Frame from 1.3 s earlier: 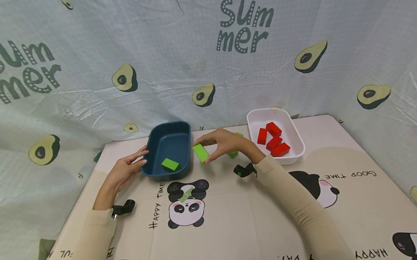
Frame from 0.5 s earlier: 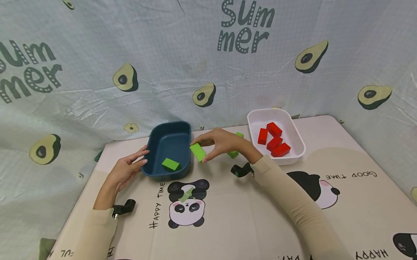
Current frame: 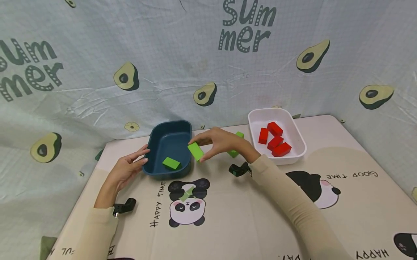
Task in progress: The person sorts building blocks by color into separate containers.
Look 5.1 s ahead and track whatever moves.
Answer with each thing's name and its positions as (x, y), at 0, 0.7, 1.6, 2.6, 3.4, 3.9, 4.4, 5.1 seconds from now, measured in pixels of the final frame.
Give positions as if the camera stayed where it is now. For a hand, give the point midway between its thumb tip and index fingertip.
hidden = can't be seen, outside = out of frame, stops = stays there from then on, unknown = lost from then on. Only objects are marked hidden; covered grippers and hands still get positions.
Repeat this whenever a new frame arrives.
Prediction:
green block: (195, 151) (194, 152) (192, 150) (187, 149) (182, 147) (178, 146) (176, 147) (174, 145)
right hand: (192, 153) (190, 154) (188, 152) (183, 151) (178, 149) (173, 146) stops

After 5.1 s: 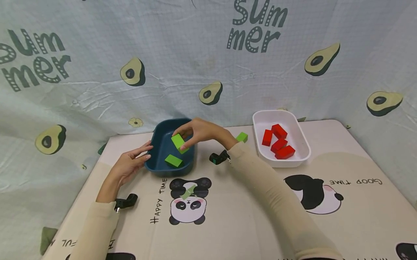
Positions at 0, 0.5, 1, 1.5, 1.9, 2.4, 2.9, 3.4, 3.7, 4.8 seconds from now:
green block: (179, 143) (178, 143) (174, 140) (173, 139) (175, 140) (175, 138) (173, 142) (172, 144) (172, 149) (180, 152)
right hand: (175, 143) (174, 145) (170, 141) (169, 141) (170, 142) (170, 139) (169, 142) (168, 144) (168, 149) (211, 147)

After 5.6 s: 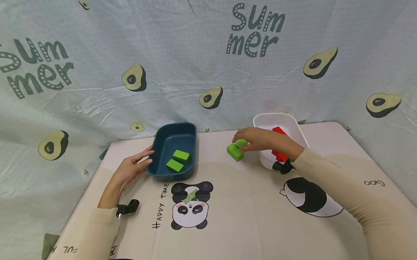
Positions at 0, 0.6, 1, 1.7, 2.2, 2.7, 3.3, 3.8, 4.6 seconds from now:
green block: (241, 144) (241, 142) (239, 142) (226, 149) (221, 147) (220, 147) (219, 147) (219, 147) (215, 148)
right hand: (234, 147) (236, 143) (234, 145) (221, 154) (215, 151) (216, 147) (216, 148) (215, 148) (211, 149)

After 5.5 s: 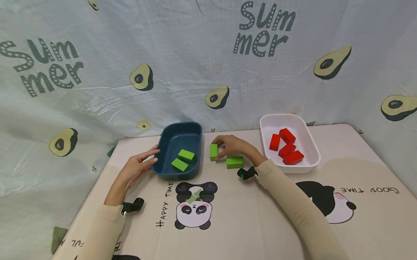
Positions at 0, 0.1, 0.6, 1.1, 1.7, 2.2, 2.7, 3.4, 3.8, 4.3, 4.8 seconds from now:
green block: (214, 152) (213, 152) (212, 152) (212, 152) (211, 151) (211, 150) (209, 150) (204, 150) (200, 149) (196, 149) (193, 147)
right hand: (211, 151) (210, 152) (209, 152) (208, 152) (208, 151) (208, 151) (206, 151) (201, 150) (196, 149) (193, 149) (189, 147)

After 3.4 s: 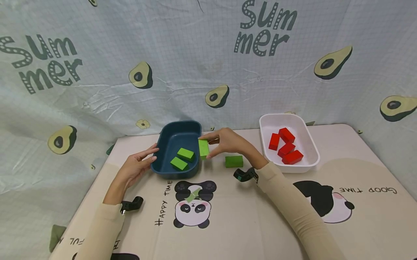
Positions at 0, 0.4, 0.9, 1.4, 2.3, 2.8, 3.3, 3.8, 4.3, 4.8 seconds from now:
green block: (204, 149) (200, 148) (196, 148) (192, 146) (187, 144) (180, 145) (172, 145) (166, 146) (165, 149) (167, 151)
right hand: (200, 149) (196, 148) (193, 148) (189, 146) (183, 145) (177, 145) (168, 145) (162, 146) (162, 149) (162, 151)

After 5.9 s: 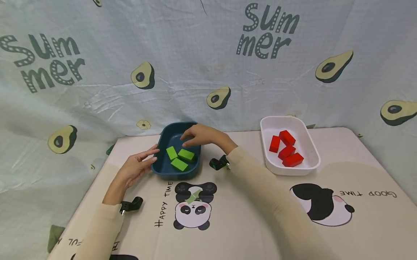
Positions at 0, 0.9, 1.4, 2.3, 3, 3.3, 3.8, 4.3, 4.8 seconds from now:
green block: (237, 162) (237, 162) (237, 162) (228, 169) (227, 168) (227, 169) (226, 168) (226, 169) (228, 165)
right hand: (179, 144) (220, 151) (231, 158) (226, 168) (222, 167) (221, 168) (221, 168) stops

